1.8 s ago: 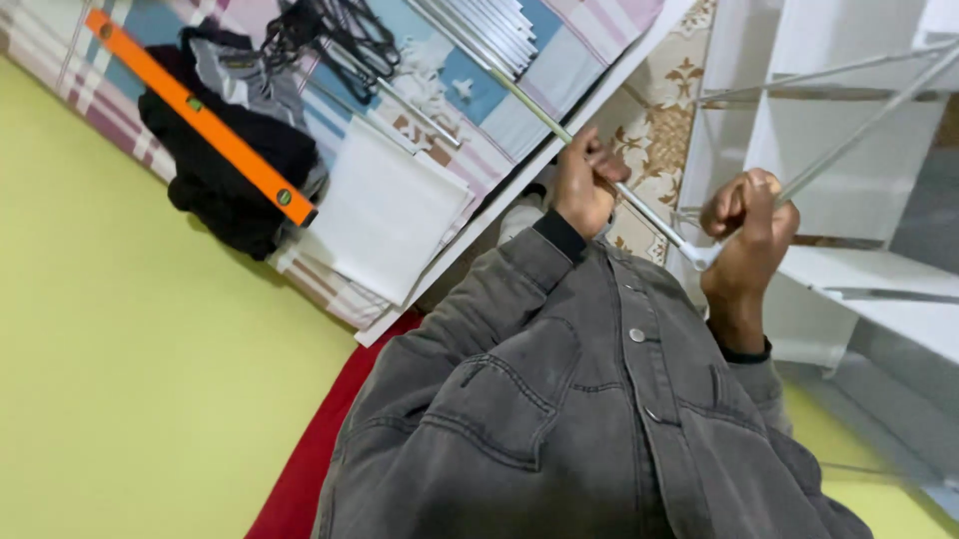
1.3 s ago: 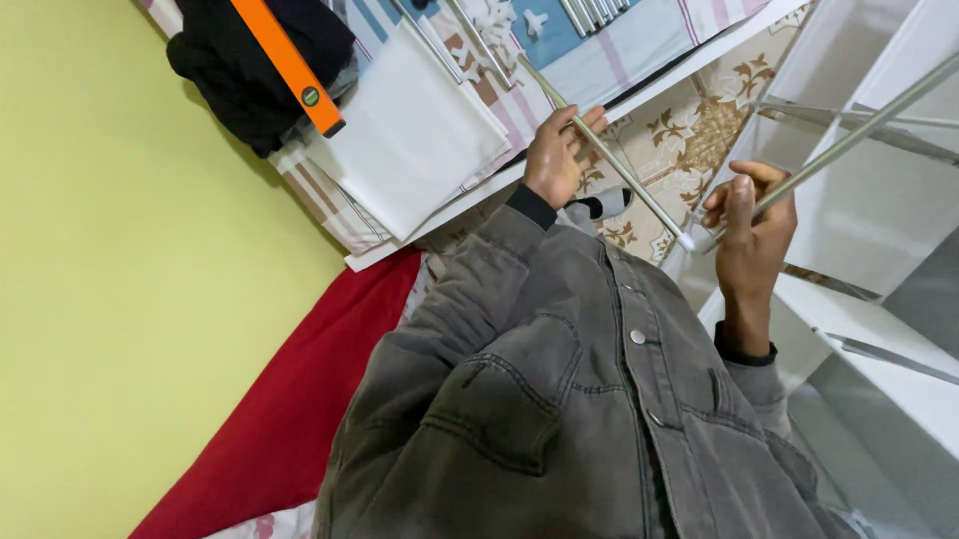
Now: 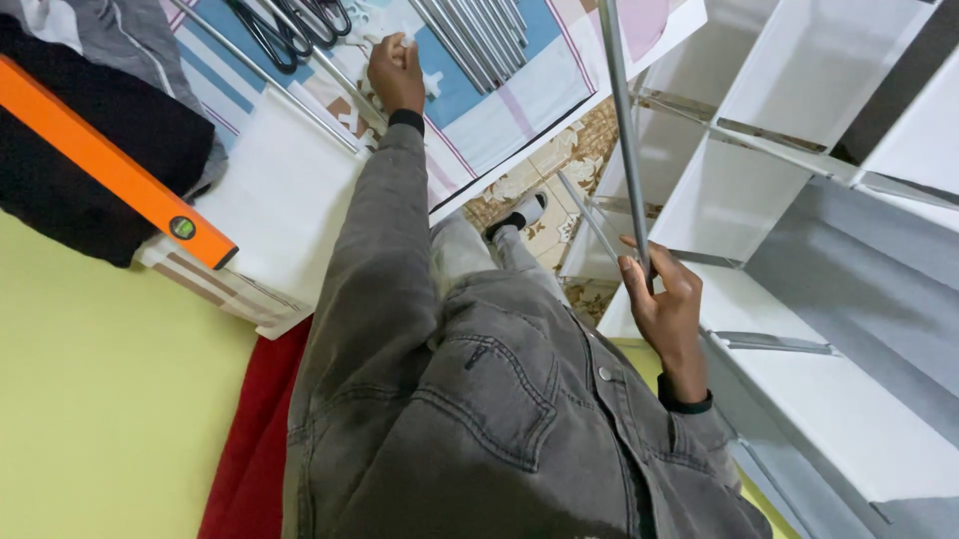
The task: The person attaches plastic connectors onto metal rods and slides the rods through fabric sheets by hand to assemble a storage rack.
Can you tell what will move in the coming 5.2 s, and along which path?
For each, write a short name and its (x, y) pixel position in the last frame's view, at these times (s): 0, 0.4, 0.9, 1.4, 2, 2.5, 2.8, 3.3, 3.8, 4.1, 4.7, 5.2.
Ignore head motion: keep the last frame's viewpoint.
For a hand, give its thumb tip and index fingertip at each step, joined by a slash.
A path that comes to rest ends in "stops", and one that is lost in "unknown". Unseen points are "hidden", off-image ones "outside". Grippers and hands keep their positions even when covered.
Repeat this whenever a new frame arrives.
silver metal rod: (595, 225) (622, 238) (661, 303) (701, 370) outside (927, 335) outside (824, 428) (767, 388) (764, 379) (810, 399) (805, 412)
silver metal rod: (625, 135) (623, 148) (704, 199) (692, 262) (667, 316) (656, 257) (686, 327) (719, 331) (753, 241) (718, 257) (755, 260) (779, 341)
white plastic connector: hidden hidden hidden hidden hidden (862, 223) (877, 336) (888, 369) (906, 365) (887, 364) (934, 366) (941, 387)
white plastic connector: (402, 45) (421, 97) (500, 172) (585, 200) (554, 296) (471, 301) (471, 303) (493, 267) (493, 245) (506, 238) (554, 268) (531, 252)
left hand: (414, 46)/(404, 36) (440, 121)/(425, 120) (511, 186)/(484, 173) (604, 221)/(601, 174) (600, 287)/(559, 279) (503, 291)/(460, 302) (512, 297)/(474, 301) (528, 266)/(520, 255) (484, 257)/(521, 202) (521, 261)/(512, 215) (563, 293)/(562, 250) (522, 253)/(530, 239)
right hand: (621, 259)/(628, 238) (658, 259)/(671, 241) (727, 312)/(748, 293) (736, 350)/(763, 336) (744, 326)/(748, 310) (729, 325)/(805, 313) (852, 396)/(906, 321) (876, 378)/(901, 335) (910, 376)/(916, 335) (899, 375)/(890, 337) outside/(950, 334) outside/(937, 352)

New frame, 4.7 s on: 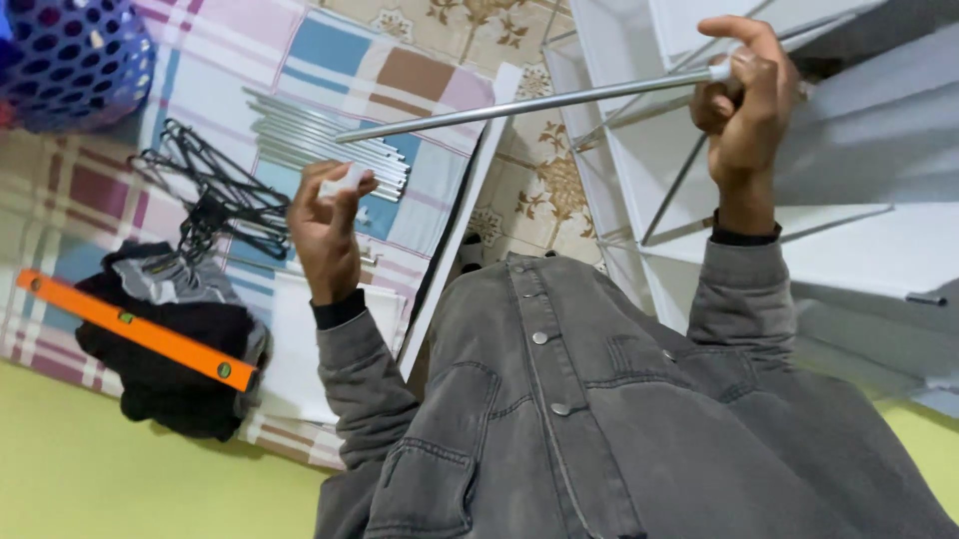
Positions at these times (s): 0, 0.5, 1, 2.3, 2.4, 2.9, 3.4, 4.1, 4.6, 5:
silver metal rod: (682, 172) (701, 188) (691, 197) (709, 202) (709, 200) (714, 198) (710, 197) (688, 184) (683, 190) (693, 171)
silver metal rod: (524, 106) (562, 137) (568, 146) (588, 156) (588, 155) (594, 157) (586, 173) (600, 185) (610, 182) (596, 183)
white plastic connector: (725, 69) (757, 78) (752, 82) hidden hidden hidden hidden hidden hidden hidden
white plastic connector: (345, 183) (354, 193) (372, 218) (406, 227) (406, 229) (414, 230) (434, 234) (426, 256) (436, 259) (451, 267)
left hand: (352, 191)/(355, 174) (331, 189)/(360, 190) (331, 195)/(371, 216) (384, 201)/(389, 228) (385, 202)/(389, 231) (393, 202)/(400, 235) (423, 206)/(424, 228) (414, 188)/(459, 224) (413, 196)/(455, 227) (425, 212)/(455, 235)
right hand: (749, 56)/(709, 39) (779, 69)/(727, 60) (762, 86)/(726, 60) (780, 80)/(741, 89) (786, 83)/(741, 91) (769, 83)/(737, 97) (745, 81)/(721, 79) (785, 78)/(753, 76) (784, 85)/(754, 79) (739, 69)/(708, 63)

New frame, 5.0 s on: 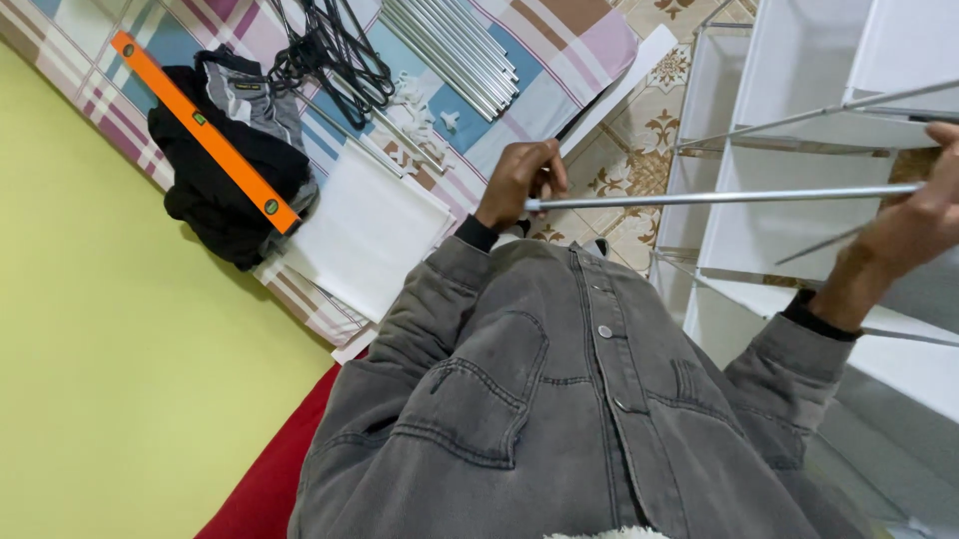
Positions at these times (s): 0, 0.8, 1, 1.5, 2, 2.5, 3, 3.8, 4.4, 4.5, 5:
silver metal rod: (839, 237) (666, 150) (625, 133) (511, 114) (489, 96) (476, 66) (491, 35) (499, 51) (569, 76) (563, 57) (535, 48)
silver metal rod: (727, 198) (602, 169) (607, 177) (591, 159) (573, 140) (554, 120) (577, 97) (602, 122) (622, 160) (622, 162) (611, 176)
silver metal rod: (396, 130) (396, 130) (396, 130) (396, 130) (396, 130) (396, 130) (397, 107) (386, 114) outside outside outside
white plastic connector: hidden (759, 150) hidden hidden hidden (545, 102) (548, 77) (555, 119) (578, 176) (585, 173) (563, 168)
white plastic connector: (533, 205) (470, 182) (490, 183) (519, 172) (550, 160) (584, 147) (623, 112) (666, 105) (684, 126) (683, 134) (676, 161)
left hand: (541, 136)/(555, 177) (443, 146)/(463, 164) (463, 148)/(482, 166) (569, 180)/(579, 176) (549, 160)/(575, 174) (409, 143)/(414, 148) (437, 130)/(431, 139) (428, 142)/(431, 145) (538, 105)/(538, 97) (576, 87)/(576, 75) (649, 89)/(656, 74)
right hand: (949, 158)/(916, 136) (731, 140)/(764, 112) (703, 153)/(724, 133) (571, 204)/(579, 198) (575, 199)/(576, 194) (588, 149)/(579, 160) (627, 109)/(614, 122) (685, 110)/(652, 108) (707, 136)/(677, 130) (706, 142)/(675, 135) (691, 163)/(661, 169)

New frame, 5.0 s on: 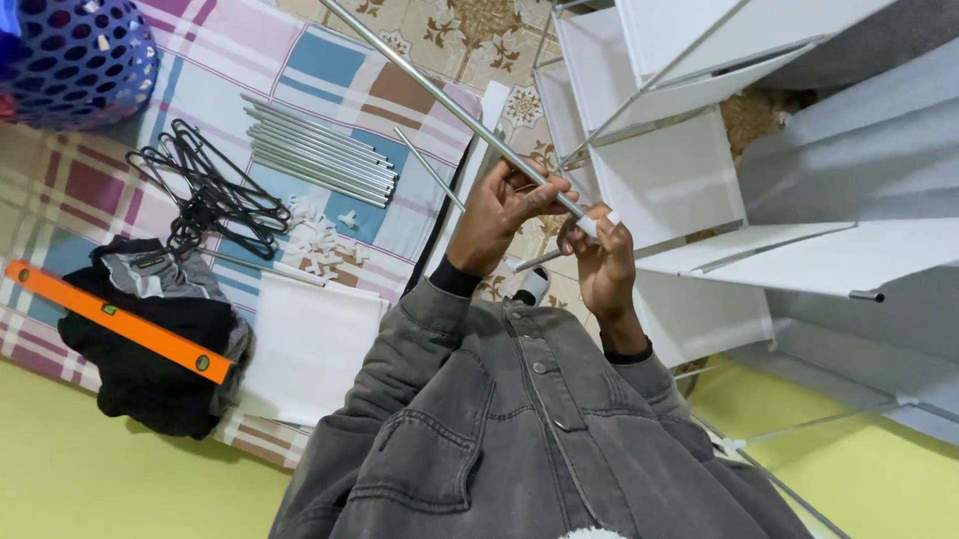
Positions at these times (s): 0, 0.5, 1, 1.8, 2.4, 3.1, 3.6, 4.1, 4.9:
silver metal rod: (447, 189) (447, 181) (452, 195) (445, 203) (452, 207) (461, 212) (381, 52) (366, 60) (336, 59)
silver metal rod: (551, 256) (556, 253) (561, 260) (558, 259) (555, 266) (551, 276) (518, 219) (521, 239) (514, 239)
silver metal rod: (450, 105) (450, 119) (444, 98) (446, 117) (451, 122) (466, 133) (636, 83) (674, 99) (696, 105)
white plastic connector: (511, 266) (519, 267) (527, 268) (521, 269) (519, 276) (516, 283) (408, 203) (394, 232) hidden
white plastic connector: (596, 225) (605, 233) (606, 234) (606, 228) (587, 276) (592, 252) (638, 226) (659, 238) (632, 246)
left hand: (546, 189)/(547, 171) (552, 203)/(551, 182) (561, 206)/(560, 184) (580, 211)/(576, 193) (478, 121)/(483, 172) (444, 153)/(487, 167) (403, 189)/(397, 184) (381, 180)/(395, 208) (362, 179)/(377, 214)
right hand: (608, 222)/(588, 234) (625, 221)/(601, 238) (628, 221)/(603, 249) (631, 217)/(596, 242) (613, 230)/(568, 253) (607, 214)/(577, 238) (664, 190)/(630, 203) (690, 202)/(656, 208) (660, 195)/(638, 232)

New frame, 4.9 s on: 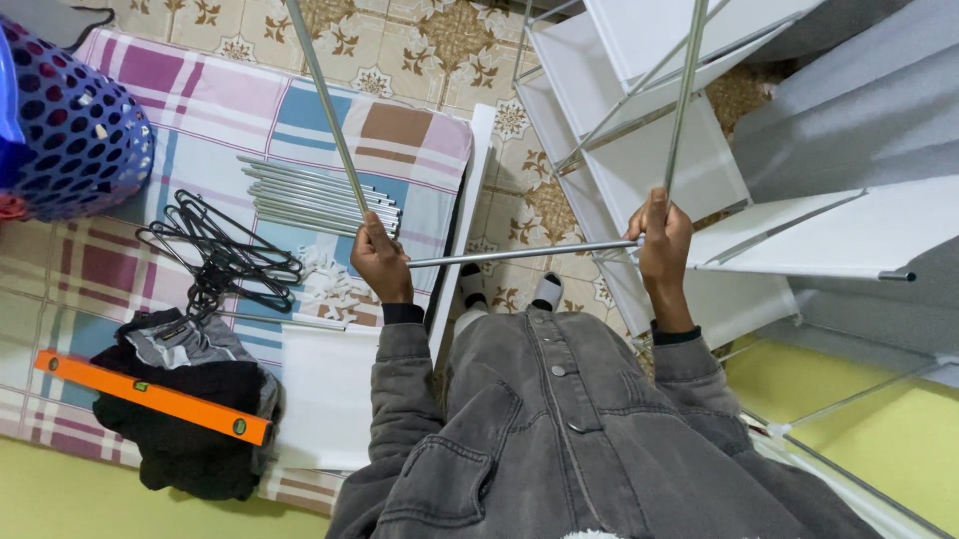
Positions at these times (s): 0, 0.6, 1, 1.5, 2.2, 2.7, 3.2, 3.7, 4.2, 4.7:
silver metal rod: (330, 108) (326, 122) (334, 130) (377, 234) (385, 358) (319, 327) (311, 281) (321, 277) (322, 273) (344, 239)
silver metal rod: (521, 253) (521, 257) (528, 249) (537, 263) (519, 288) (425, 296) (393, 290) (400, 289) (398, 285) (442, 296)
silver metal rod: (685, 97) (688, 99) (686, 94) (684, 156) (592, 212) (457, 271) (432, 272) (441, 252) (418, 241) (461, 222)
white plastic connector: hidden hidden hidden (441, 277) (437, 332) (370, 308) (341, 284) (354, 285) (350, 281) (383, 273)
white plastic connector: (640, 244) (642, 245) (646, 235) (632, 247) hidden hidden hidden (443, 290) (467, 303) (495, 318)
white fabric sheet: (330, 397) (330, 397) (330, 397) (330, 397) (330, 397) (330, 397) (330, 397) (322, 378) (328, 374) (313, 315)
left hand: (369, 215)/(387, 245) (369, 223)/(389, 248) (398, 218)/(404, 224) (398, 231)/(402, 228) (381, 339)/(395, 335) (396, 343)/(386, 344) (363, 307)/(364, 323) (371, 310)/(369, 317) (378, 337)/(377, 342) (334, 324)/(337, 331)
right hand: (661, 191)/(645, 230) (668, 190)/(653, 229) (654, 189)/(643, 221) (641, 198)/(638, 202) (568, 231)/(567, 227) (453, 282)/(469, 277) (422, 285)/(435, 285) (429, 273)/(445, 274) (418, 267)/(432, 269) (451, 256)/(461, 260)

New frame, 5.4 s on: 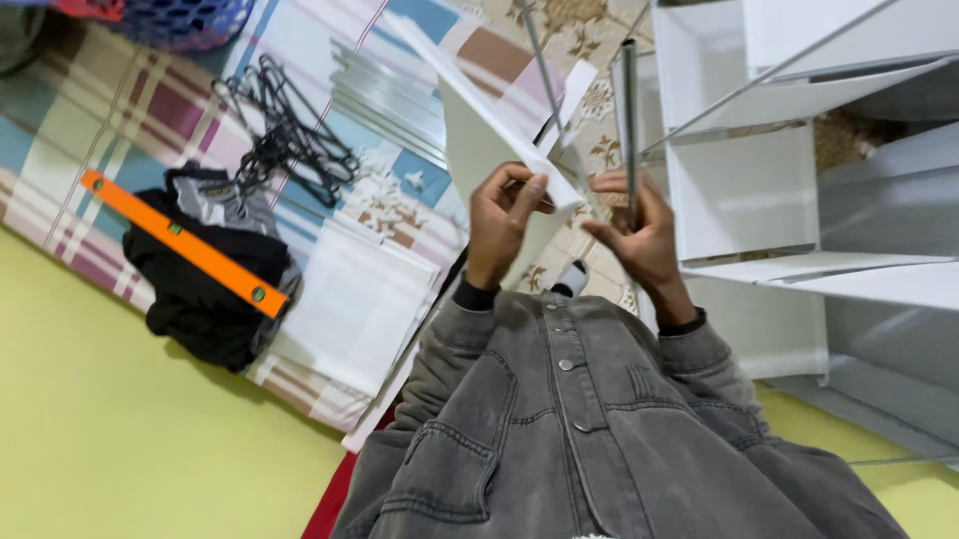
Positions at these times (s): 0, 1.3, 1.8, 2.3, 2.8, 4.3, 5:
silver metal rod: (539, 60) hidden hidden (689, 48) hidden (443, 166) (430, 224)
silver metal rod: (586, 183) hidden (620, 199) (661, 199) (606, 226) (590, 270) (577, 260)
silver metal rod: (631, 150) (770, 86) (772, 133) (719, 115) (713, 163) (688, 155) (590, 157)
white plastic connector: (566, 139) hidden hidden (670, 140) hidden (487, 244) hidden
white plastic connector: hidden (620, 216) (641, 226) (655, 261) hidden hidden hidden
white fabric sheet: (487, 142) (659, 76) (630, 116) (462, 50) outside (335, 65) (474, 46)
left hand: (541, 178)/(545, 181) (547, 177)/(551, 180) (532, 143)/(541, 139) (487, 78)/(491, 70) outside (320, 41)/(325, 32) (412, 4)/outside
right hand: (586, 219)/(599, 192) (741, 85)/(739, 73) (751, 119)/(759, 111) (710, 137)/(679, 137) (709, 165)/(689, 171) (699, 156)/(678, 191) (595, 154)/(589, 183)

